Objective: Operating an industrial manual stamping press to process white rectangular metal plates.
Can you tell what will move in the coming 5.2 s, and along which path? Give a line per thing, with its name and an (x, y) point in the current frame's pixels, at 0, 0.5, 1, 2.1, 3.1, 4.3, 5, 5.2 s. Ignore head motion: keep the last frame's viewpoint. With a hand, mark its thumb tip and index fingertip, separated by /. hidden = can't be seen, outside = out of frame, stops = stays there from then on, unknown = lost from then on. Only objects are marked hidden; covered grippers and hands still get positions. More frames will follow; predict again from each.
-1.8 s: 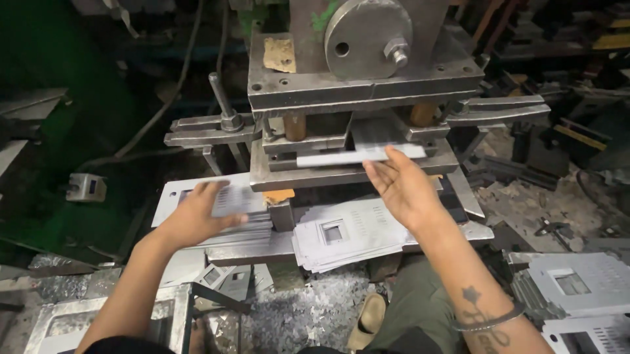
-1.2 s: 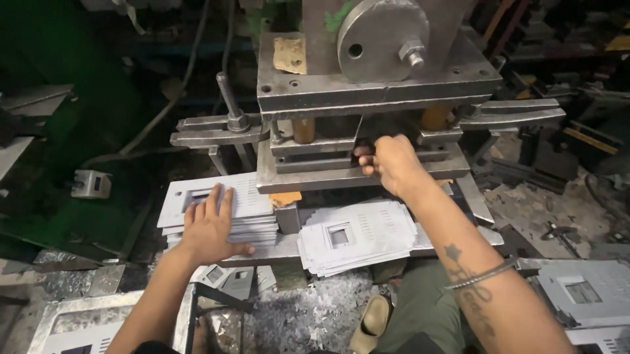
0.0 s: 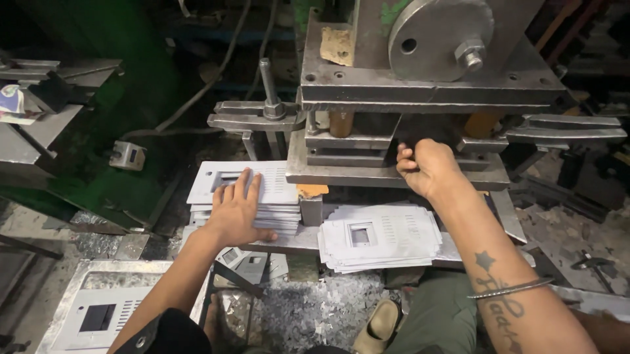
white slotted metal plate: (246, 183) (246, 183) (243, 181) (225, 203) hidden hidden (402, 142) (400, 202)
white slotted metal plate: hidden hidden hidden hidden (241, 182) (241, 182) (238, 179) (204, 189)
left hand: (274, 239)/(252, 172) (277, 232)/(253, 173) (207, 189)/(195, 190) (156, 217)/(172, 218) (245, 187)/(254, 187) (184, 193)/(188, 195) (178, 197)/(183, 195) (142, 208)/(152, 208)
right hand: (413, 153)/(409, 142) (414, 154)/(409, 143) (414, 154)/(408, 141) (401, 268)/(393, 276) (415, 150)/(410, 141) (412, 152)/(406, 141) (416, 149)/(417, 150) (423, 228)/(418, 233)

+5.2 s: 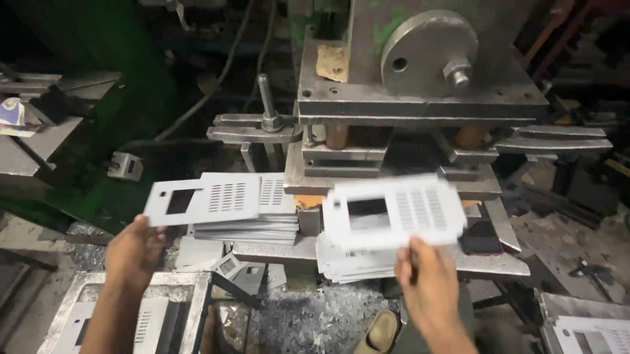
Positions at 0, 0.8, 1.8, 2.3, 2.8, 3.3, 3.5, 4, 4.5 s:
white slotted metal plate: (394, 211) (374, 242) (374, 242) (374, 242) (374, 242) hidden hidden hidden hidden
white slotted metal plate: (204, 200) (390, 166) hidden hidden (391, 185) (382, 223) (378, 239) stops
white slotted metal plate: (264, 194) (264, 194) (264, 194) (239, 195) (192, 213) (356, 217) (399, 178) (402, 138) (399, 145)
left hand: (141, 218)/(151, 218) (320, 183)/(337, 186) (191, 197)/(179, 196) (185, 201)/(185, 203) (127, 239)/(138, 236) (273, 213)/(287, 214) (328, 185)/(338, 186) (275, 221)/(287, 221) (184, 206)/(178, 211)
right hand: (416, 237)/(412, 241) (399, 180)/(385, 187) (404, 168)/(400, 158) (402, 167)/(397, 155) (417, 207)/(414, 211) (396, 265)/(386, 271) (410, 209)/(395, 205) (407, 158)/(400, 155) (405, 166)/(398, 157)

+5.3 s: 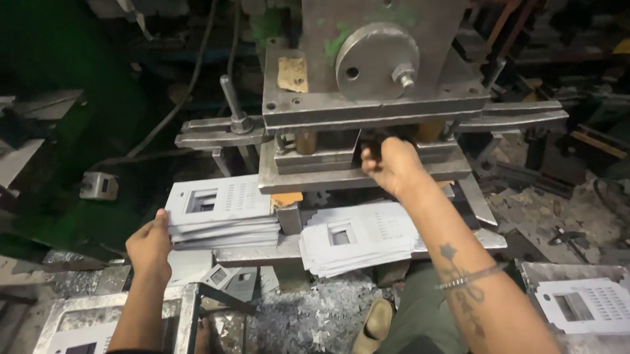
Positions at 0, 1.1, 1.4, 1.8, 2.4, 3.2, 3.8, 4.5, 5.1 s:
white slotted metal plate: (219, 200) (258, 223) (352, 207) (378, 143) (371, 137) (370, 137) (365, 185) (359, 236) (359, 236)
white slotted metal plate: hidden (219, 206) (219, 206) (219, 206) (219, 206) (219, 206) (215, 202) (249, 220) (378, 134)
left hand: (161, 213)/(169, 219) (217, 273)/(226, 271) (281, 240)/(296, 235) (316, 193)/(328, 188) (182, 224)/(190, 220) (175, 214)/(162, 215) (161, 215)/(163, 224) (178, 252)/(192, 252) (289, 219)/(302, 214)
right hand: (380, 149)/(372, 139) (359, 267)/(347, 264) (366, 257)/(354, 248) (373, 157)/(365, 158) (372, 154)/(366, 147) (371, 155)/(364, 146) (376, 148)/(371, 139) (367, 272)/(361, 286) (371, 148)/(360, 157)

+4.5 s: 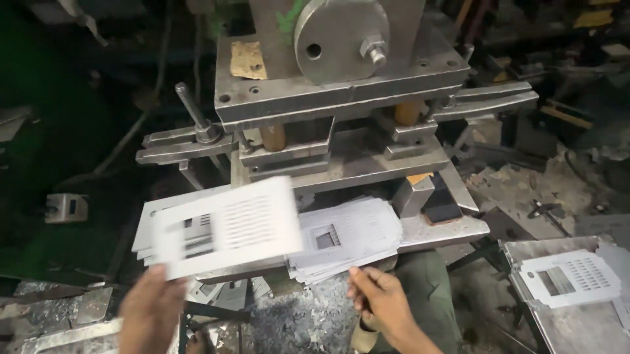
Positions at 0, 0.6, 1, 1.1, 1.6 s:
white slotted metal plate: (226, 229) (356, 128) (352, 130) stops
left hand: (159, 267)/(175, 264) (271, 223)/(285, 216) (173, 273)/(178, 267) (147, 274)/(148, 271) (138, 232)/(145, 237)
right hand: (357, 268)/(353, 282) (351, 142)/(341, 152) (354, 148)/(347, 142) stops

